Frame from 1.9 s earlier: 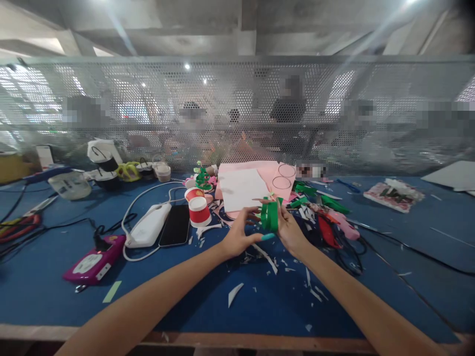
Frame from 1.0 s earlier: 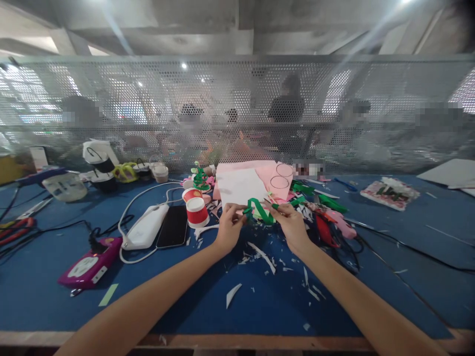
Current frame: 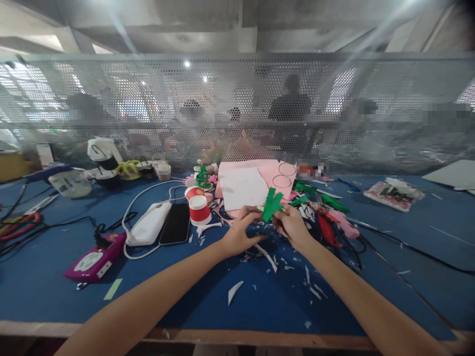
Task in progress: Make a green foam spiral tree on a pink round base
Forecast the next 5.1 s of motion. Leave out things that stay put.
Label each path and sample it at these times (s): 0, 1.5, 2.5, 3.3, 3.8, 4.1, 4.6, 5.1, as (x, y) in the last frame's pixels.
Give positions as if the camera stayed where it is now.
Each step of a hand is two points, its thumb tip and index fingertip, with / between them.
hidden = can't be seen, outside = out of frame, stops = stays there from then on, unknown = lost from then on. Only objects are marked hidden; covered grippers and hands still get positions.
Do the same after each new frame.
green ribbon strip: (272, 205) (252, 210) (243, 228) (246, 203) (255, 210) (255, 221) (256, 224) (261, 218)
left hand: (262, 236)/(267, 220) (251, 220)/(254, 213) (249, 214)/(248, 215) (236, 205)/(244, 205) (248, 218)/(240, 196) (257, 231)/(263, 209) (256, 227)/(262, 228) (252, 224)/(258, 231)
right hand: (269, 210)/(273, 210) (269, 214)/(267, 223) (264, 216)/(269, 228) (257, 222)/(262, 235) (263, 213)/(261, 221) (262, 212)/(263, 228) (271, 208)/(262, 220) (276, 204)/(272, 214)

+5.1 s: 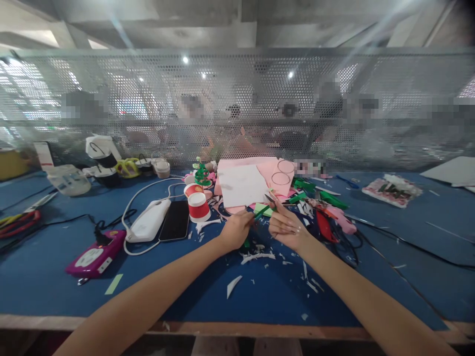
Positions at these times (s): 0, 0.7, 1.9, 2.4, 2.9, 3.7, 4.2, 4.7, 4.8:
green ribbon strip: (260, 215) (259, 212) (227, 218) (253, 226) (259, 221) (272, 221) (268, 222) (266, 225) (268, 226)
left hand: (250, 220)/(256, 227) (253, 219)/(259, 228) (244, 209)/(247, 205) (258, 222)/(254, 226) (263, 224)/(264, 219) (267, 234)/(264, 243) (266, 233)/(260, 244) stops
right hand: (275, 200)/(270, 210) (280, 200)/(282, 202) (262, 215)/(266, 229) (278, 197)/(293, 217) (281, 199)/(287, 207) (281, 193)/(280, 204) (286, 191)/(275, 214) unknown

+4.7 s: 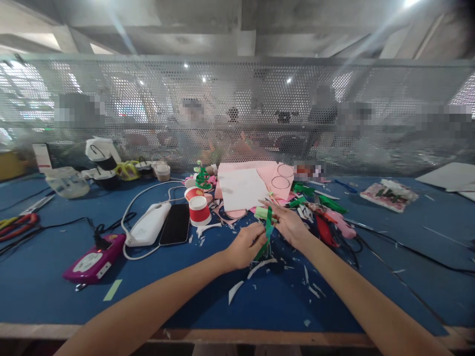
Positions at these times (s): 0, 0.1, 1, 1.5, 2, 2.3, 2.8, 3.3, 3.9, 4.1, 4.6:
green ribbon strip: (268, 229) (270, 230) (275, 234) (256, 229) (240, 205) (254, 215) (257, 218) (265, 214) (245, 226) (255, 218) (262, 218)
left hand: (268, 233)/(260, 244) (269, 235)/(261, 246) (276, 250)/(267, 259) (260, 215)/(259, 226) (235, 206)/(236, 208) (232, 207)/(233, 204) (253, 225)/(257, 225) (260, 229)/(257, 241) (248, 211)/(248, 217) (240, 202)/(256, 211) (265, 235)/(261, 233)

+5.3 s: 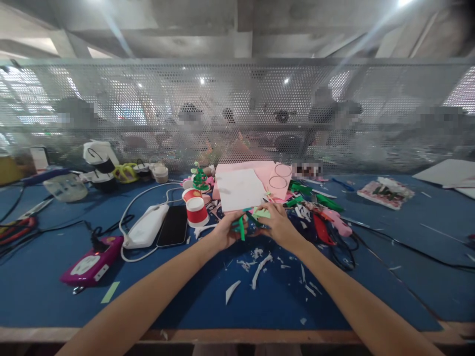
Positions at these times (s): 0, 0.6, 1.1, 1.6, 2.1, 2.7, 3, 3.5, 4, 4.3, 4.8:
green ribbon strip: (243, 226) (249, 216) (250, 215) (261, 219) (260, 220) (260, 218) (258, 218) (248, 225) (254, 208) (253, 213) (256, 221)
right hand: (254, 229)/(255, 223) (251, 226)/(254, 234) (262, 212)/(264, 225) (274, 200)/(257, 200) (275, 197)/(261, 208) (265, 205)/(257, 201) (262, 209)/(255, 202) (255, 228)/(258, 225) (262, 212)/(265, 227) (260, 212)/(263, 225) (257, 214)/(251, 210)

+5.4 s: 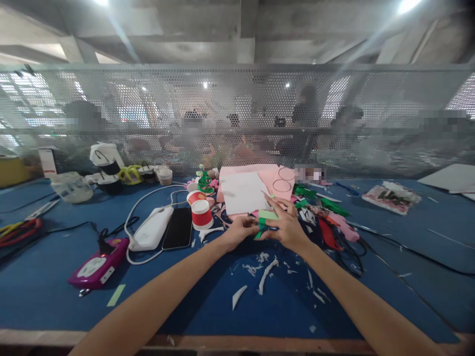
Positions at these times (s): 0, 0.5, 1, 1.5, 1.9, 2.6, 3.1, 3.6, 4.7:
left hand: (265, 229)/(264, 225) (261, 229)/(264, 226) (269, 238)/(267, 225) (267, 229)/(265, 231) (263, 227)/(258, 233) stops
right hand: (259, 232)/(260, 226) (259, 231)/(257, 230) (260, 228)/(257, 229) (255, 231)/(252, 225) (250, 238)/(253, 238) (250, 244)/(251, 240) (252, 241)/(258, 242) (256, 240)/(258, 241) (254, 234)/(254, 236)

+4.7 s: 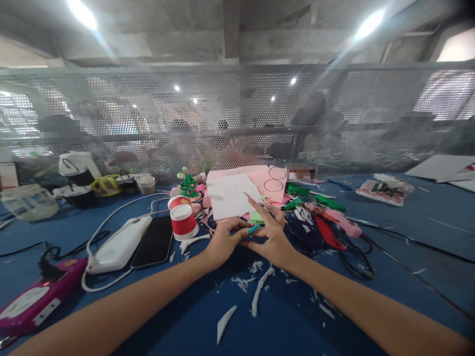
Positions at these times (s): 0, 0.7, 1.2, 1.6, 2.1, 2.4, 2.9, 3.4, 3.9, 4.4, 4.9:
left hand: (251, 230)/(253, 231) (245, 230)/(247, 238) (253, 235)/(251, 241) (253, 245)/(254, 243) (258, 257)/(257, 239) (255, 250)/(256, 225) (249, 241)/(255, 237) (252, 248)/(256, 249) (251, 245)/(255, 247) (250, 238)/(254, 236) (247, 232)/(253, 223)
right hand: (242, 240)/(243, 242) (244, 245)/(244, 244) (245, 258)/(247, 248) (247, 264)/(249, 249) (250, 258)/(244, 245) (251, 253)/(241, 243) (256, 238)/(235, 223) (245, 250)/(251, 260) (254, 240)/(241, 250) (259, 217)/(247, 214) (262, 209)/(242, 231)

